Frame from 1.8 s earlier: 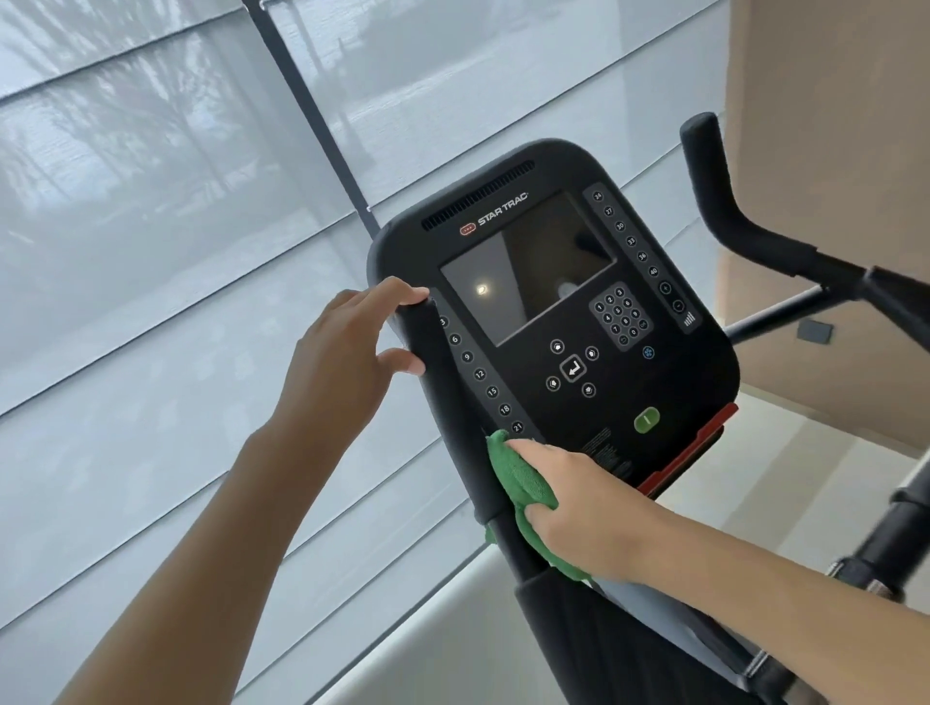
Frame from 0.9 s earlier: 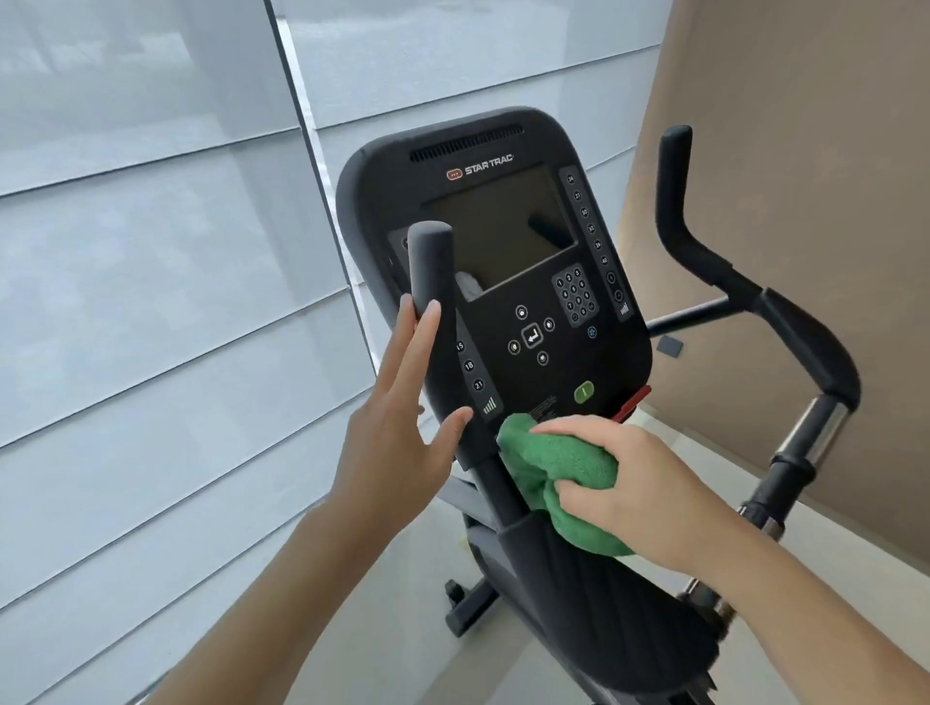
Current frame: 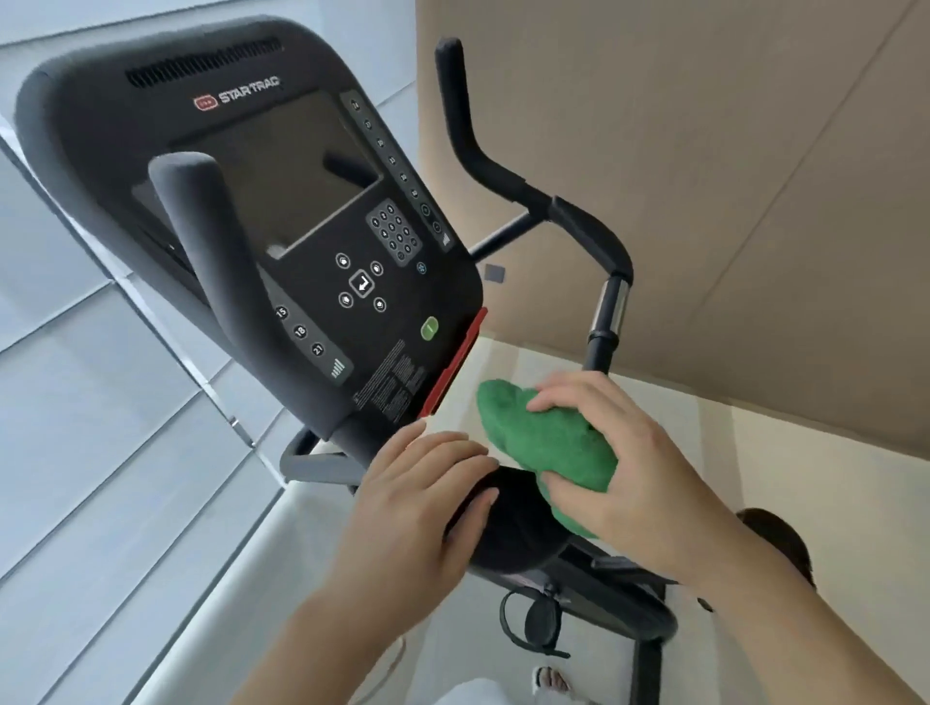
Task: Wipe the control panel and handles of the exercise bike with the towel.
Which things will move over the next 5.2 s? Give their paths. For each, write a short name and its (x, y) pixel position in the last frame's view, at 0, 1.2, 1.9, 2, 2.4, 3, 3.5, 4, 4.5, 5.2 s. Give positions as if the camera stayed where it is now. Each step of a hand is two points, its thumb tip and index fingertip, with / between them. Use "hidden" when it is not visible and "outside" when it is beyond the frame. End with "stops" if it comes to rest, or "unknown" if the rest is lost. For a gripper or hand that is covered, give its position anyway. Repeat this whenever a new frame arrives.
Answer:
green towel: (552, 443) (508, 463) (574, 443) (574, 433) (587, 332) (583, 390) (610, 302) (629, 310) (612, 318) (613, 328)
left hand: (482, 482)/(490, 467) (438, 499)/(464, 479) (529, 449)/(540, 456) (537, 441)/(544, 447) (539, 436)/(540, 458) (557, 426)/(558, 470) (559, 433)/(568, 464) (554, 444)/(568, 473) (563, 440)/(568, 475) (560, 433)/(563, 467)
right hand: (547, 480)/(530, 418) (500, 467)/(467, 432) (554, 468)/(541, 440) (559, 452)/(549, 430) (581, 330)/(575, 323) (581, 415)/(570, 400) (608, 295)/(603, 300) (637, 290)/(616, 285) (615, 278)/(590, 282) (643, 327)/(611, 326)

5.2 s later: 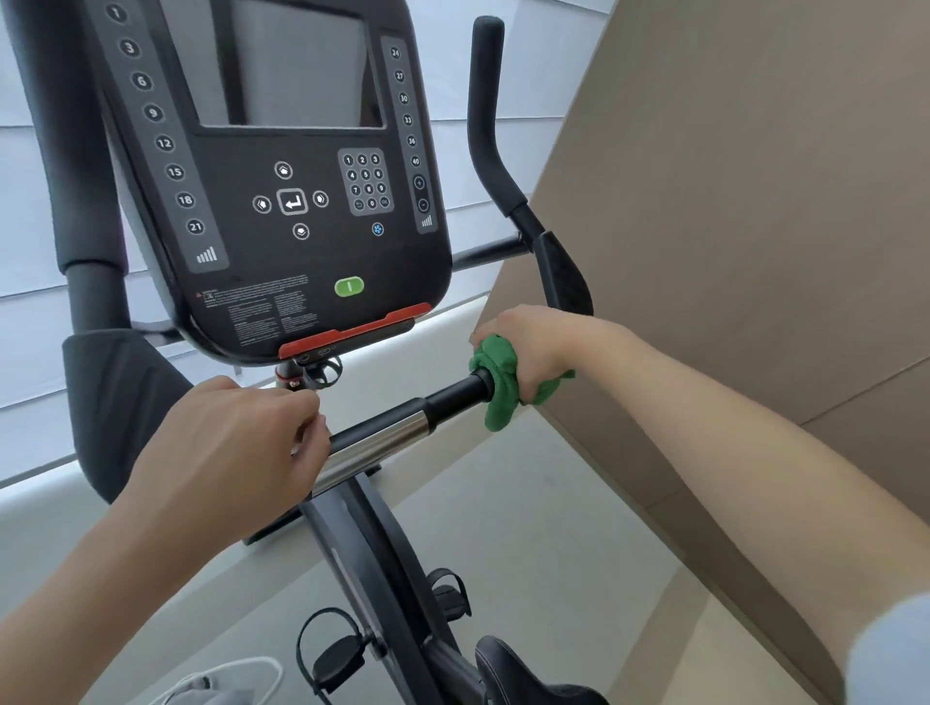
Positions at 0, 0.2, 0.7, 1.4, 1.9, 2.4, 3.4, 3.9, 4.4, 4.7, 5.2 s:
green towel: (503, 378) (498, 381) (498, 380) (466, 398) (326, 469) (414, 419) (333, 488) (368, 445) (325, 460) (409, 420) (273, 584)
left hand: (312, 420)/(281, 452) (310, 422)/(284, 454) (313, 416)/(283, 451) (308, 404)/(281, 443) (270, 377)/(262, 415) (223, 447)/(247, 447) (189, 459)/(232, 425) (189, 461)/(232, 425) (197, 470)/(235, 430) (189, 497)/(227, 439) (190, 541)/(216, 445)
right hand: (536, 395)/(502, 374) (516, 401)/(497, 375) (497, 385)/(481, 362) (463, 406)/(453, 374) (295, 469)/(284, 444) (409, 436)/(403, 403) (324, 506)/(299, 463) (376, 451)/(351, 407) (288, 480)/(281, 444) (418, 435)/(404, 399) (283, 617)/(287, 537)

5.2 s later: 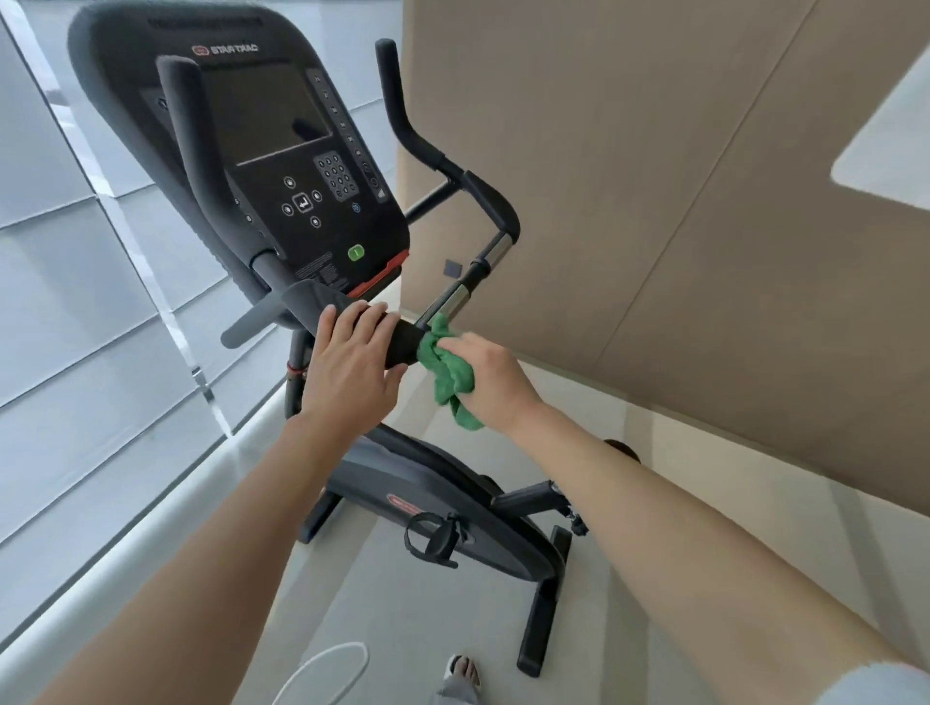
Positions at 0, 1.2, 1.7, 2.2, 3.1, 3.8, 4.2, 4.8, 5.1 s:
green towel: (449, 372) outside outside outside (820, 296) (750, 246) (675, 220) (569, 195) (531, 134)
left hand: (403, 364)/(391, 316) (892, 549)/outside outside outside (795, 288)/(803, 280) (734, 231)/(741, 233) (657, 206)/(665, 207) (561, 185)/(558, 176) (538, 192)/(535, 184)
right hand: (463, 382)/(444, 349) outside outside outside (834, 278)/(826, 282) (753, 229)/(746, 235) (675, 196)/(665, 206) (567, 180)/(561, 181) (533, 124)/(532, 121)

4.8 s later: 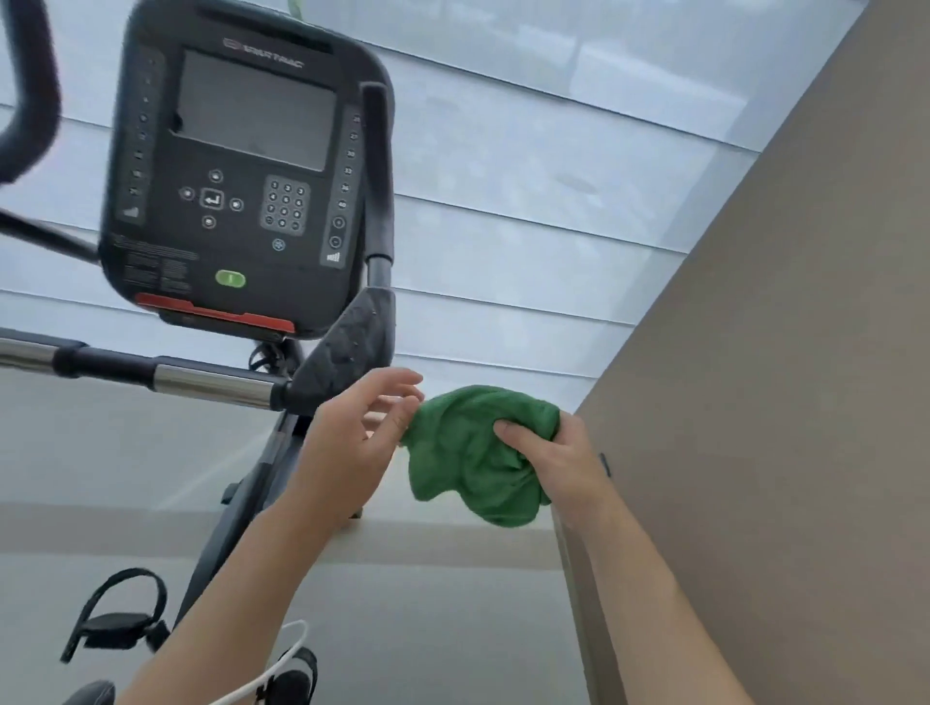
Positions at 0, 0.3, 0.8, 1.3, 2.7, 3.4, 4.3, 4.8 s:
green towel: (477, 451) (429, 285) (344, 326) (332, 306) (350, 269) (317, 371) (337, 300) (330, 378)
left hand: (409, 402)/(419, 385) (277, 351)/(291, 338) (241, 326)/(261, 314) (239, 358)/(257, 366) (238, 351)/(246, 372) (234, 362)/(243, 375) (235, 348)/(244, 373) (234, 359)/(241, 374)
right hand: (497, 424)/(493, 418) (450, 275)/(451, 269) (352, 385)/(347, 359) (325, 327)/(331, 313) (330, 258)/(340, 247) (319, 409)/(314, 381) (308, 333)/(313, 320) (347, 410)/(326, 392)

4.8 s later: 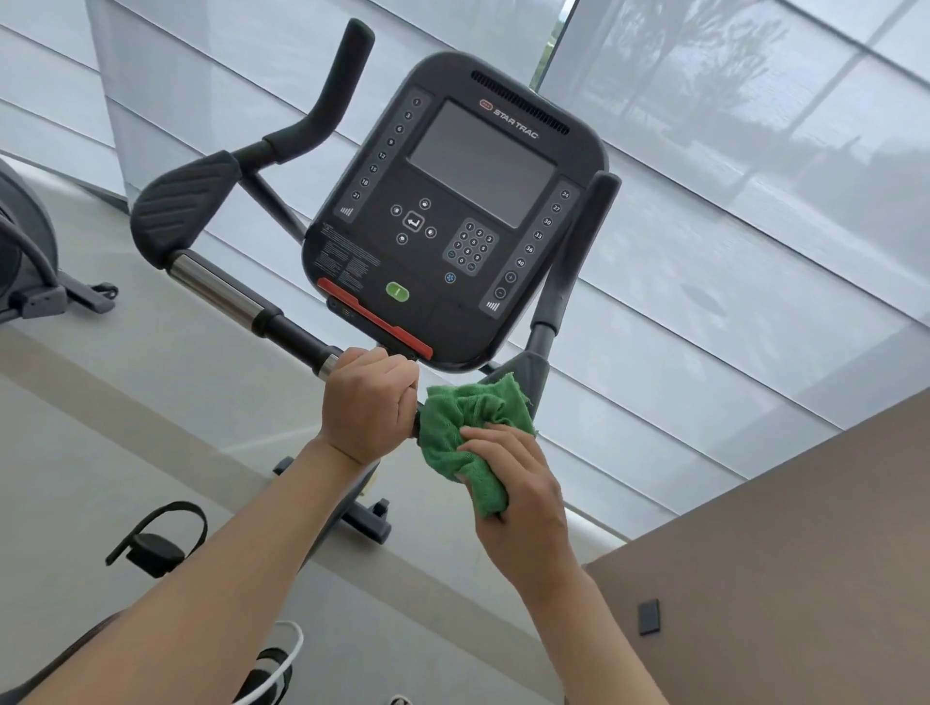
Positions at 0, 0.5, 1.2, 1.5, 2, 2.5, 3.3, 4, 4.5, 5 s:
green towel: (474, 433) (505, 379) (468, 398) (465, 394) (498, 402) (516, 422) (642, 203) (581, 219) (580, 226) (569, 212)
left hand: (395, 377)/(396, 394) (397, 372)/(396, 394) (398, 378)/(395, 396) (397, 377)/(396, 395) (396, 378)/(397, 395) (431, 374)/(441, 385) (524, 330)/(531, 321) (522, 335)/(528, 337) (524, 334)/(531, 342) (522, 338)/(529, 346)
right hand: (476, 471)/(467, 447) (481, 388)/(486, 366) (439, 390)/(469, 403) (441, 422)/(443, 397) (505, 369)/(499, 349) (547, 448)/(526, 400) (663, 218)/(664, 174) (587, 199)/(591, 178) (579, 196)/(583, 193) (574, 208)/(573, 194)

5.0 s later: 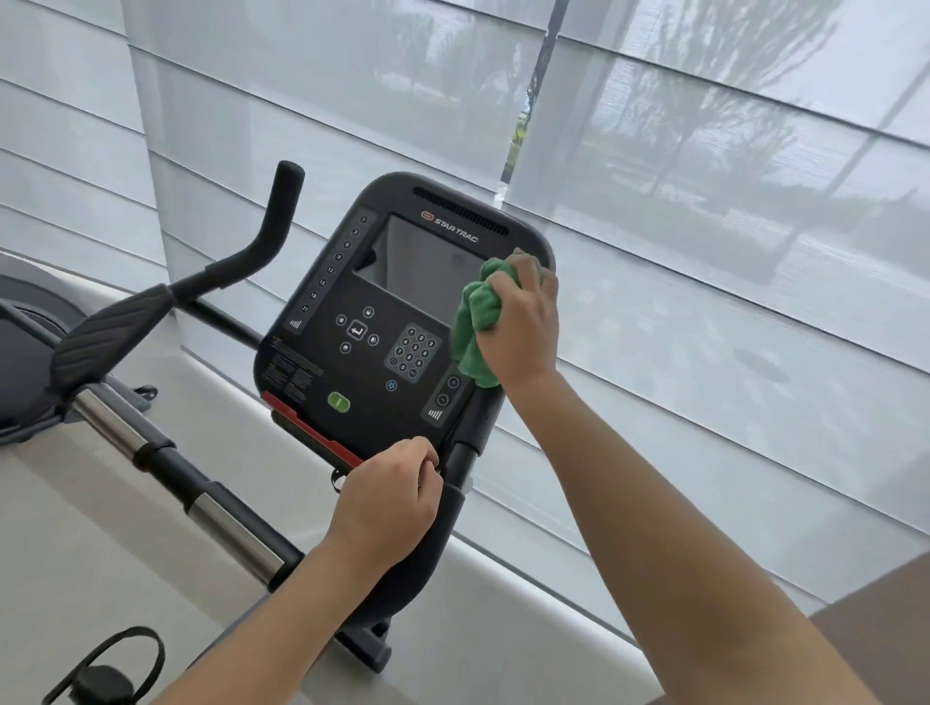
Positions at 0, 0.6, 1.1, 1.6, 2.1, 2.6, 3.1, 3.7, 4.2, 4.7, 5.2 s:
green towel: (485, 317) (454, 426) (525, 382) (485, 378) (496, 444) (502, 365) (474, 441) (490, 321) (470, 373) (453, 461) (455, 425)
left hand: (425, 462)/(434, 471) (408, 482)/(402, 505) (409, 484)/(406, 508) (414, 486)/(418, 501) (414, 486)/(420, 499) (422, 487)/(424, 498) (419, 488)/(421, 502) (410, 486)/(407, 508) (403, 486)/(392, 514) (402, 481)/(389, 513) (404, 481)/(395, 509)
right hand: (489, 312)/(487, 298) (459, 439)/(466, 434) (543, 388)/(554, 378) (491, 397)/(523, 353) (510, 461)/(521, 415) (497, 331)/(517, 321) (483, 403)/(490, 406) (488, 346)/(489, 292) (471, 424)/(461, 419) (451, 482)/(430, 466) (440, 460)/(433, 445)

